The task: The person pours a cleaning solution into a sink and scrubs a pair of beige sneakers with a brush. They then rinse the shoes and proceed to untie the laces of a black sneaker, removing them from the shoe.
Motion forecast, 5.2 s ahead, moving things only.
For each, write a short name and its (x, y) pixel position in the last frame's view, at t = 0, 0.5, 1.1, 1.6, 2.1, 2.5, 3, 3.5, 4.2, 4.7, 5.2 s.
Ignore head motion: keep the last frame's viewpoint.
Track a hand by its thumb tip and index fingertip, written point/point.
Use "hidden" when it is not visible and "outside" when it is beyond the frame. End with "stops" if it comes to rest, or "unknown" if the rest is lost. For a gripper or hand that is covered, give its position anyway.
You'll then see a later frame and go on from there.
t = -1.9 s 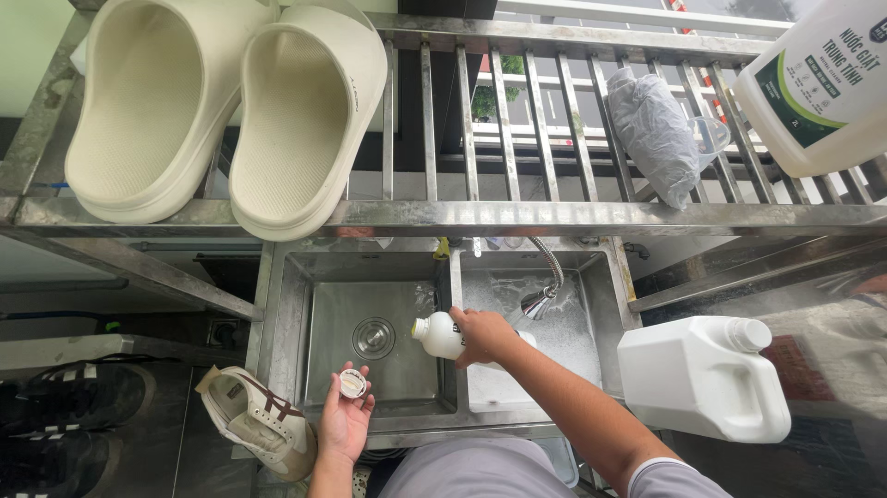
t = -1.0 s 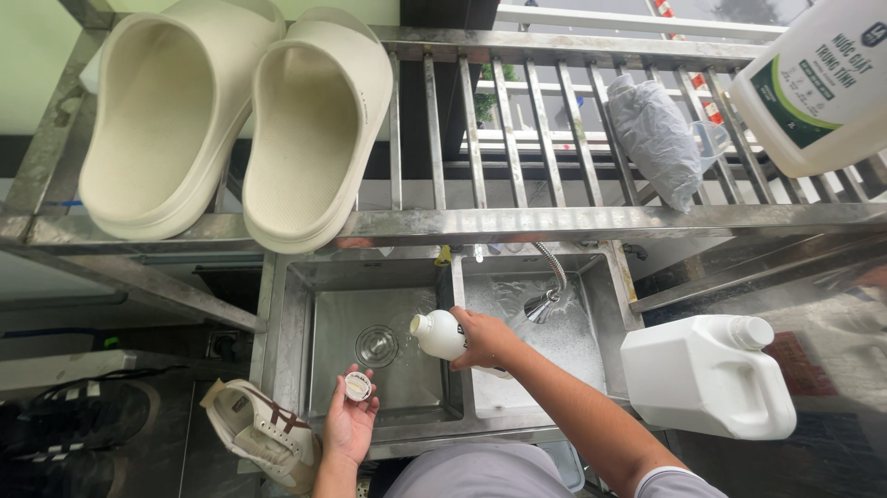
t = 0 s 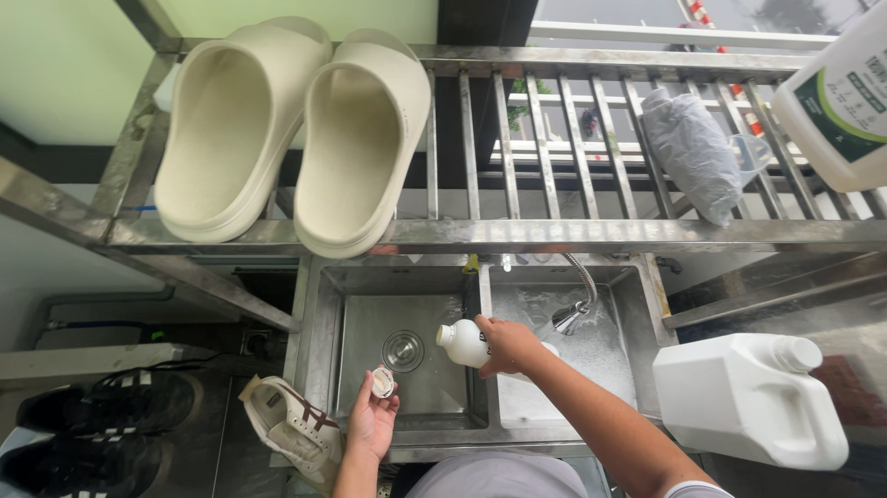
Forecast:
white plastic bottle: (477, 346) (476, 347) (484, 334) (489, 332) (491, 332) (492, 332) (487, 323) (490, 322) (492, 324) (474, 325) (469, 342)
white bottle cap: (381, 382) (377, 384) (373, 375) (374, 379) (375, 379) (375, 379) (374, 381) (375, 381) (375, 386) (397, 359) (433, 348)
left hand: (366, 375)/(381, 369) (364, 378)/(377, 375) (371, 378)/(370, 366) (370, 380)/(370, 369) (370, 379)/(372, 367) (369, 380)/(371, 367) (370, 383)/(370, 369) (372, 385)/(370, 368) (372, 390)/(370, 373) (411, 368)/(388, 347) (466, 355)/(428, 335)
right hand: (486, 378)/(479, 329) (485, 380)/(479, 332) (487, 365)/(482, 317) (496, 366)/(488, 317) (497, 366)/(489, 317) (499, 366)/(489, 317) (489, 356)/(486, 306) (495, 357)/(489, 311) (497, 359)/(487, 312) (473, 361)/(469, 305) (472, 382)/(464, 319)

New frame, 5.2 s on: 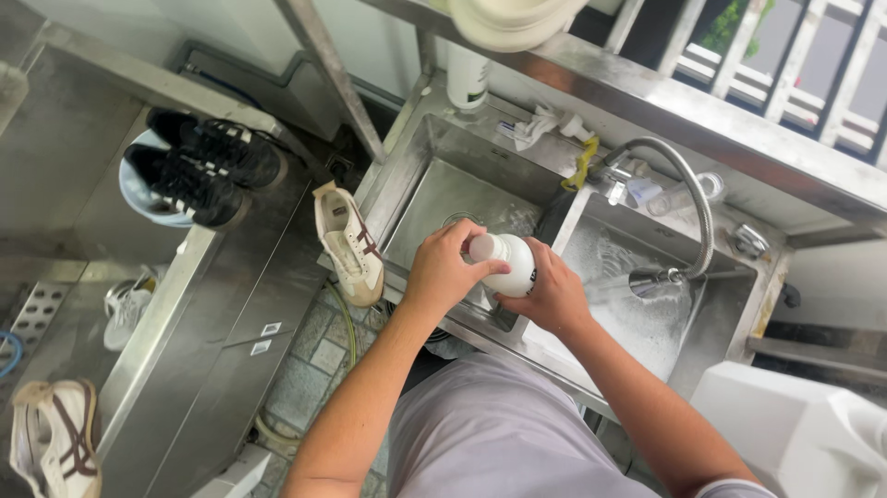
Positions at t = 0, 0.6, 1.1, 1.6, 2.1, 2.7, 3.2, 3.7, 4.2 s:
white plastic bottle: (511, 267) (510, 281) (521, 278) (528, 290) (539, 290) (521, 101) (507, 92) (510, 70) (510, 70)
white bottle cap: (482, 249) (485, 245) (487, 242) hidden hidden hidden hidden hidden (521, 27)
beige sneaker with brown stripes: (349, 245) (349, 245) (349, 245) (349, 245) (349, 245) (369, 240) (369, 236) (353, 255) (359, 282)
left hand: (511, 270)/(483, 235) (469, 233)/(456, 264) (497, 258)/(494, 230) (497, 281)/(541, 274) (545, 280)/(552, 269) (407, 279)/(370, 245) (406, 270)/(365, 241) (382, 274)/(371, 265) (385, 302)/(375, 299)
right hand: (499, 300)/(522, 240) (501, 300)/(518, 242) (495, 303)/(514, 242) (506, 315)/(514, 245) (516, 318)/(512, 255) (514, 102)/(543, 78) (515, 90)/(539, 86) (495, 229)/(518, 216) (435, 276)/(436, 265)

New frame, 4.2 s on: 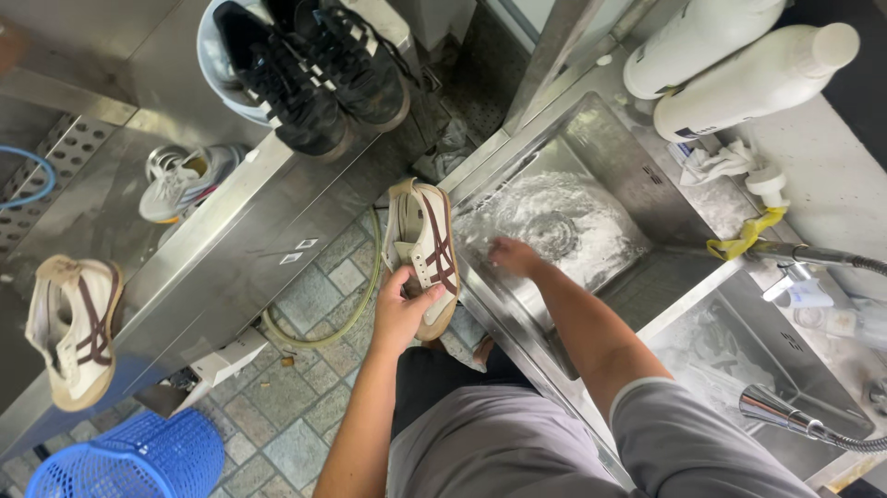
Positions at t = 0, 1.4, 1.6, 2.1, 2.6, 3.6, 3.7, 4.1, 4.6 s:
beige sneaker with brown stripes: (423, 256) (437, 255) (442, 259) (442, 261) (443, 264) (450, 258) (451, 257) (453, 245) (454, 247)
left hand: (441, 287)/(430, 276) (455, 288)/(444, 278) (459, 289)/(445, 278) (459, 290)/(449, 281) (459, 293)/(450, 284) (468, 292)/(454, 286) (469, 290)/(456, 282) (468, 279)/(459, 271) (469, 277)/(459, 270)
right hand: (488, 256)/(491, 242) (549, 214)/(569, 191) (517, 256)/(520, 239) (549, 220)/(571, 192) (563, 264)/(575, 265) (527, 221)/(537, 203) (494, 227)/(500, 201) (567, 268)/(576, 264) (497, 266)/(486, 251)

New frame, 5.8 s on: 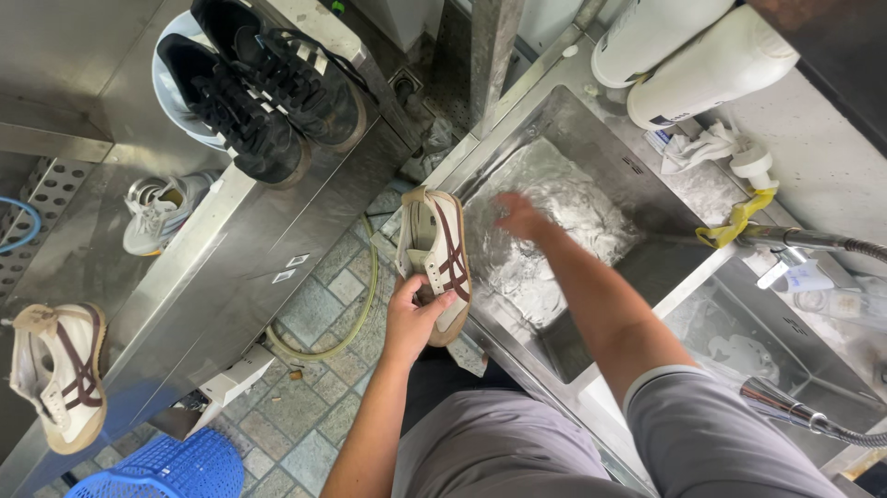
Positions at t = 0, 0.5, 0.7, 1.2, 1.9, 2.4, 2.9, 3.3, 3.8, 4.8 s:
beige sneaker with brown stripes: (435, 263) (435, 266) (436, 267) (436, 268) (448, 281) (507, 268) (557, 184) (547, 183) (551, 175) (547, 173)
left hand: (453, 294)/(443, 285) (455, 297)/(443, 288) (456, 297)/(444, 289) (453, 299)/(445, 289) (439, 313)/(442, 285) (511, 297)/(517, 273) (452, 345)/(410, 309) (421, 366)/(391, 344) (433, 365)/(414, 340) (440, 368)/(430, 347)
right hand: (497, 223)/(498, 197) (509, 211)/(520, 189) (461, 258)/(457, 241) (525, 220)/(522, 187) (511, 209)/(516, 193) (541, 312)/(539, 265) (564, 230)/(566, 184) (557, 229)/(551, 183) (558, 224)/(556, 175) (556, 224)/(552, 175)

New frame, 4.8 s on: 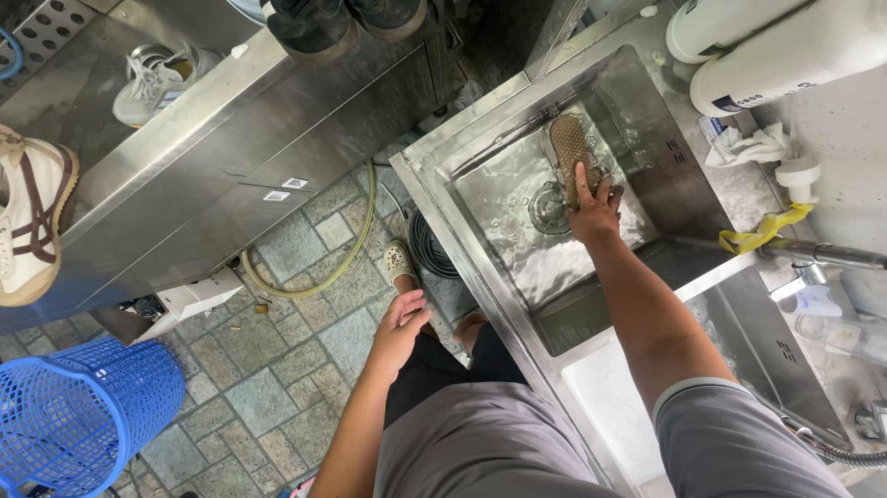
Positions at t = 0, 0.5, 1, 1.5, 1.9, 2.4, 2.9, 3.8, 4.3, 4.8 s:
beige sneaker with brown stripes: (574, 162) (570, 161) (568, 186) (565, 187) (575, 209) (606, 202) stops
beige sneaker with brown stripes: (32, 214) (32, 214) (55, 205) (169, 199) (482, 235) (574, 217) (534, 215) (521, 215) (528, 219) (521, 215)
left hand: (427, 312)/(421, 292) (354, 274)/(355, 258) (117, 213)/(35, 186) (187, 202)/(153, 186) (470, 222)/(466, 215) (539, 238)/(529, 201) (377, 259)/(376, 246) (382, 265)/(381, 249) (380, 267)/(379, 252) (390, 275)/(388, 261)
right hand: (569, 213)/(579, 163) (563, 212)/(580, 168) (555, 230)/(594, 197) (557, 233)/(581, 228) (585, 258)/(616, 239) (560, 262)/(586, 221) (531, 247)/(540, 211) (515, 238)/(533, 214) (520, 241)/(539, 215) (511, 248)/(532, 219)

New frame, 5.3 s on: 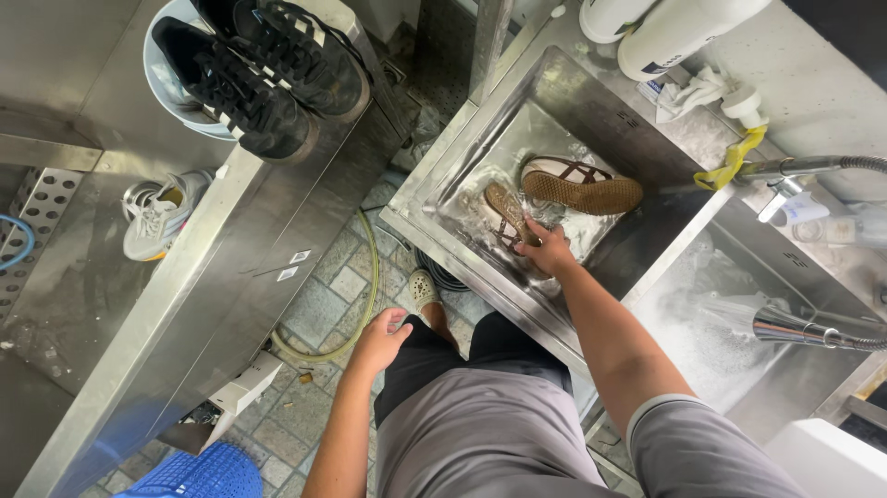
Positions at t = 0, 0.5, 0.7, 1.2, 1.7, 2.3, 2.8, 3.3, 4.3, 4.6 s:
beige sneaker with brown stripes: (581, 187) (581, 187) (581, 187) (581, 187) (554, 188) (545, 182) (540, 186) (585, 179) (571, 173) (549, 176)
left hand: (409, 326)/(403, 314) (409, 327)/(402, 314) (406, 326)/(399, 314) (406, 327)/(398, 314) (409, 331)/(402, 319) (408, 330)/(401, 318) (407, 330)/(399, 319) (406, 330)/(398, 317) (394, 326)/(385, 315) (401, 322)/(394, 310)
right hand: (515, 250)/(526, 217) (521, 242)/(528, 217) (526, 232)/(529, 216) (547, 219)/(557, 221) (566, 222)/(584, 193) (561, 225)/(564, 187) (559, 206)/(589, 197) (582, 219)/(617, 180) (566, 215)/(599, 178) (511, 262)/(523, 217)

